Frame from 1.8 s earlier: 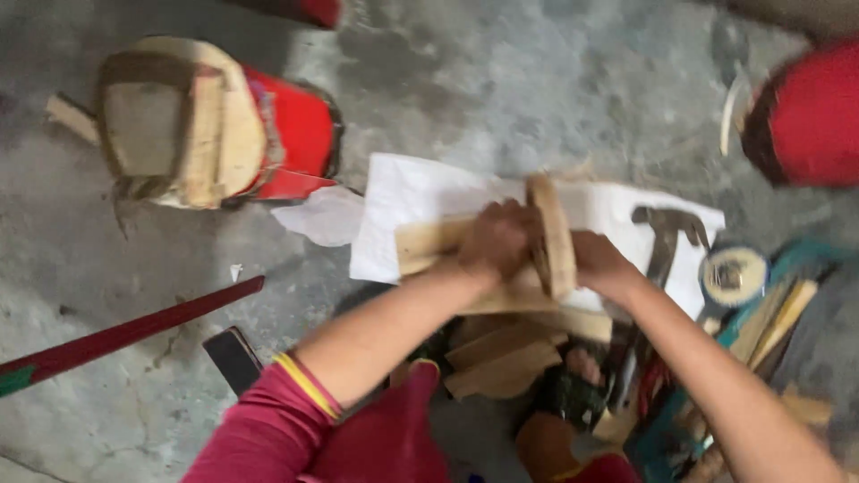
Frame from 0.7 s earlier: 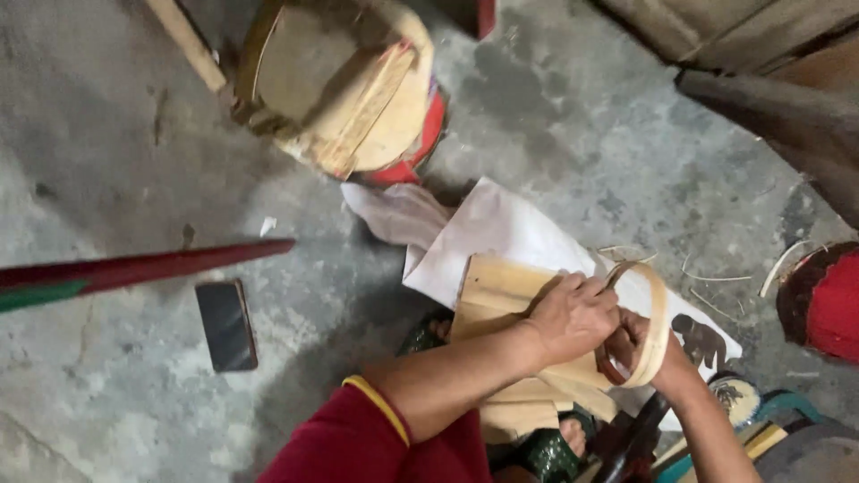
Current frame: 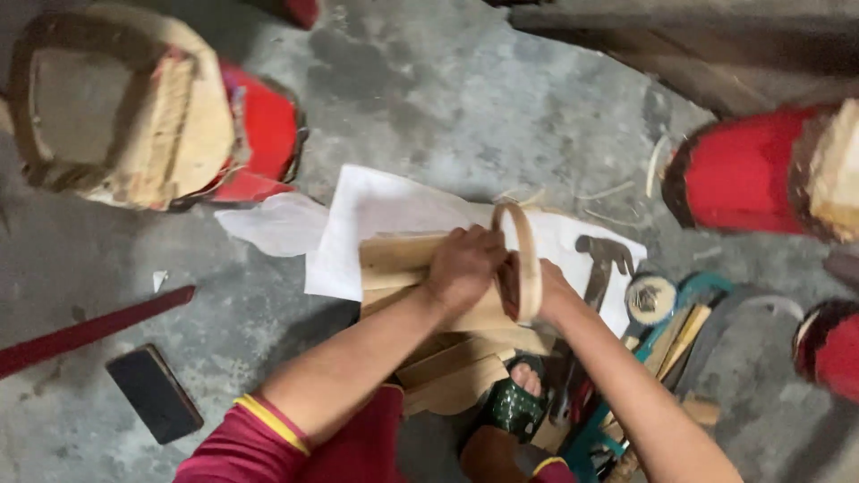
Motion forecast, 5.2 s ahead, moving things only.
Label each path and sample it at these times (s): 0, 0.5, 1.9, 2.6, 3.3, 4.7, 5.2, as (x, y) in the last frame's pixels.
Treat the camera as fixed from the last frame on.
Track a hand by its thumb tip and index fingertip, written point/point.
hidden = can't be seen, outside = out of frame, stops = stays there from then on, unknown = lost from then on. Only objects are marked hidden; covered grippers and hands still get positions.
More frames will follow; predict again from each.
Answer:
wooden slat panel with bamboo hoop: (463, 288) (438, 272) (470, 282) (472, 275) (456, 281) (475, 286) (471, 291)
claw hammer: (591, 298) (576, 292) (590, 296) (605, 286) (595, 294) (595, 298) (589, 305)
left hand: (498, 258)/(495, 263) (477, 248)/(474, 245) (500, 254)/(492, 257) (505, 259)/(496, 255) (487, 255)/(481, 254) (514, 255)/(503, 235) (515, 256)/(501, 234)
right hand: (499, 305)/(499, 280) (580, 285)/(594, 271) (588, 317)/(585, 265) (603, 313)/(595, 261) (588, 316)/(585, 263) (583, 322)/(582, 268) (573, 325)/(575, 277)

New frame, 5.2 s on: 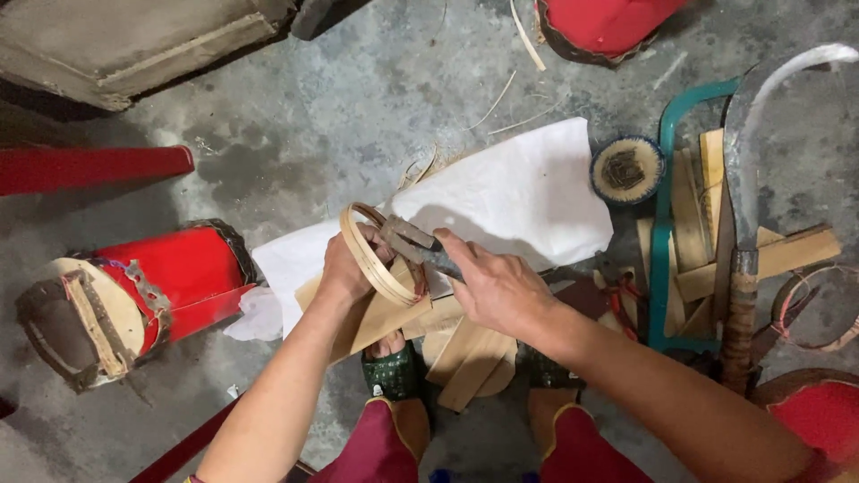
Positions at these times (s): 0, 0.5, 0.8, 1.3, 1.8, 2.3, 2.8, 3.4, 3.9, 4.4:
wooden slat panel with bamboo hoop: (378, 293) (378, 293) (378, 293) (380, 297) (388, 289) (400, 291) (416, 300) (413, 296) (396, 291) (402, 280)
claw hammer: (440, 258) (436, 256) (448, 251) (444, 255) (549, 220) (535, 224) stops
left hand: (398, 241)/(383, 229) (397, 240)/(379, 227) (399, 241)/(379, 228) (400, 242)/(378, 230) (395, 245)/(372, 230) (393, 248)/(377, 234) (395, 253)/(403, 239) (400, 251)/(402, 231) (385, 239)/(373, 224) (366, 292)/(342, 251)
right hand: (460, 276)/(441, 232) (458, 275)/(434, 227) (453, 278)/(439, 223) (443, 279)/(439, 230) (536, 234)/(544, 210) (424, 306)/(424, 315) (481, 293)/(478, 287) (449, 271)/(452, 283) (420, 272)/(426, 267) (443, 280)/(444, 281)

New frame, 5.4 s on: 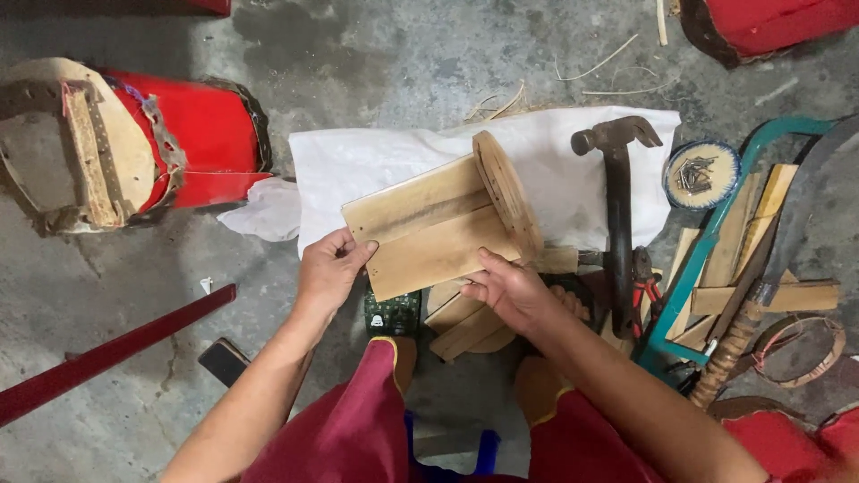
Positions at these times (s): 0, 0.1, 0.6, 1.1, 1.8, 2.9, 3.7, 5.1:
wooden slat panel with bamboo hoop: (440, 221) (441, 225) (435, 221) (434, 212) (433, 210) (448, 209) (437, 204) (428, 213)
claw hammer: (619, 201) (619, 201) (619, 201) (619, 201) (621, 211) (596, 240) (540, 188) (627, 240)
left hand: (370, 246)/(363, 254) (370, 245)/(364, 252) (405, 244)/(395, 201) (436, 286)/(462, 210) (428, 286)/(461, 214) (449, 303)/(480, 200) (455, 299)/(484, 210) (454, 298)/(472, 217)
right hand: (483, 254)/(468, 252) (484, 255)/(468, 252) (479, 253)/(465, 251) (465, 250)/(447, 257) (608, 243)/(638, 207) (574, 277)/(572, 258) (520, 215)/(515, 194) (611, 264)/(591, 220)

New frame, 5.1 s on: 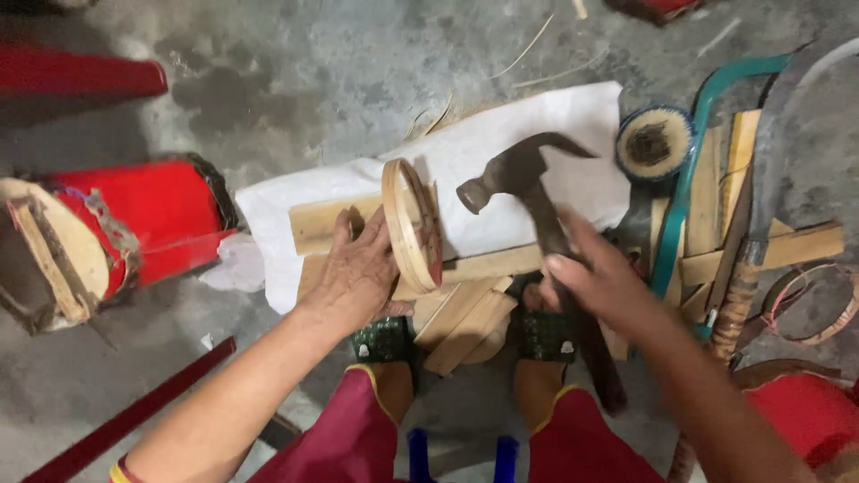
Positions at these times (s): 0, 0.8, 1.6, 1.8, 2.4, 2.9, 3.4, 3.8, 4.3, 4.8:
claw hammer: (553, 244) (488, 243) (534, 253) (530, 251) (533, 254) (476, 271) (495, 263) (483, 257) (458, 259) (448, 256)
left hand: (412, 320)/(418, 236) (417, 331)/(420, 238) (362, 274)/(336, 181) (329, 255)/(288, 185) (338, 317)/(322, 217) (299, 236)/(302, 249) (308, 233)/(309, 243) (304, 239)/(303, 242) stops
right hand: (552, 267)/(533, 221) (486, 265)/(485, 215) (520, 269)/(530, 212) (518, 271)/(528, 217) (524, 272)/(542, 218) (469, 290)/(465, 235) (487, 277)/(489, 222) (479, 279)/(478, 225) (472, 284)/(454, 238) (470, 277)/(455, 234)

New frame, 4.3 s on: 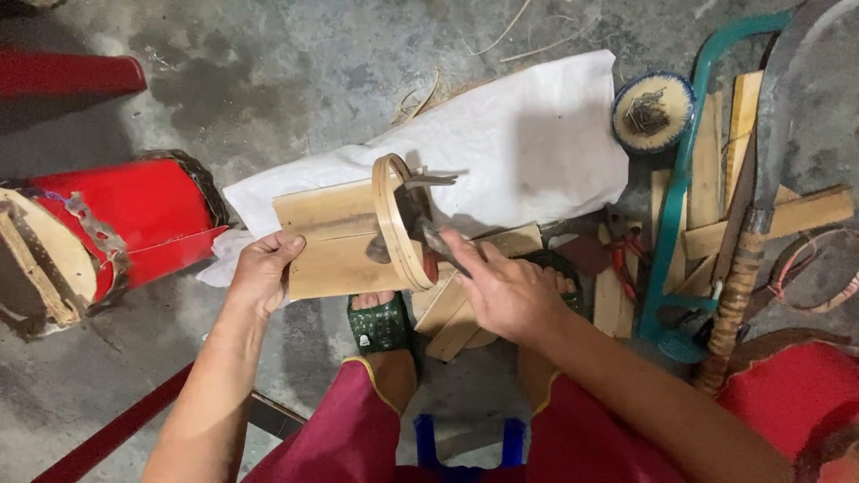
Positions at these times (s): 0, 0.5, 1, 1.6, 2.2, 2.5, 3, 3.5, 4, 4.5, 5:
wooden slat panel with bamboo hoop: (356, 235) (351, 233) (352, 235) (344, 233) (348, 240) (347, 236) (346, 228) (357, 237) (380, 274) (417, 224) (438, 229)
claw hammer: (450, 252) (439, 249) (453, 246) (435, 259) (448, 241) (447, 235) (528, 218) (595, 212) stops
left hand: (295, 238)/(295, 243) (296, 238)/(293, 243) (290, 238)/(290, 242) (288, 235)/(286, 241) (287, 240)/(286, 246) (286, 238)/(286, 244) (285, 238)/(285, 243) (295, 250)/(293, 251) (323, 279)/(323, 286) (388, 279)/(384, 294) (386, 247)/(375, 224)
right hand: (465, 277)/(445, 231) (463, 270)/(446, 227) (474, 264)/(454, 222) (464, 281)/(436, 237) (470, 259)/(445, 216) (472, 262)/(448, 223) (512, 240)/(517, 186) (506, 238)/(513, 188) (438, 227)/(427, 207) (473, 244)/(480, 210) (474, 244)/(477, 212)

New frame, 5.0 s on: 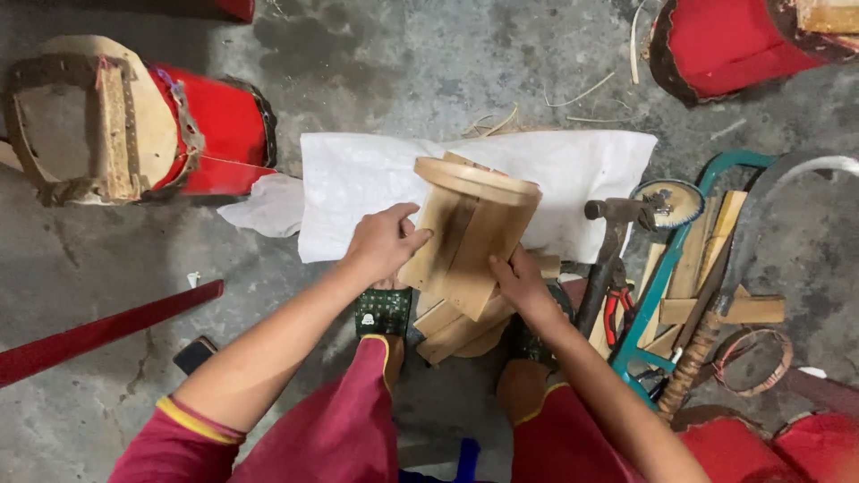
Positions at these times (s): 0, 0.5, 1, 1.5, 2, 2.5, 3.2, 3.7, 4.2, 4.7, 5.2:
wooden slat panel with bamboo hoop: (470, 235) (486, 245) (482, 247) (484, 225) (487, 221) (485, 220) (486, 221) (479, 214) (478, 212) (471, 215) (472, 223)
left hand: (424, 236)/(413, 214) (452, 208)/(450, 159) (456, 193)/(461, 170) (443, 184)/(450, 160) (445, 189)/(447, 157) (440, 192)/(452, 158) (453, 232)/(437, 228) (470, 283)/(466, 270) (461, 285)/(464, 265) (456, 275)/(459, 258) (446, 261)/(453, 255)
right hand: (498, 257)/(502, 232) (512, 254)/(534, 237) (519, 259)/(513, 235) (526, 240)/(513, 215) (525, 223)/(523, 192) (519, 201)/(536, 172) (520, 266)/(527, 250) (530, 252)/(520, 258) (532, 251)/(522, 261) (522, 255)/(513, 253) (702, 214)/(708, 203)

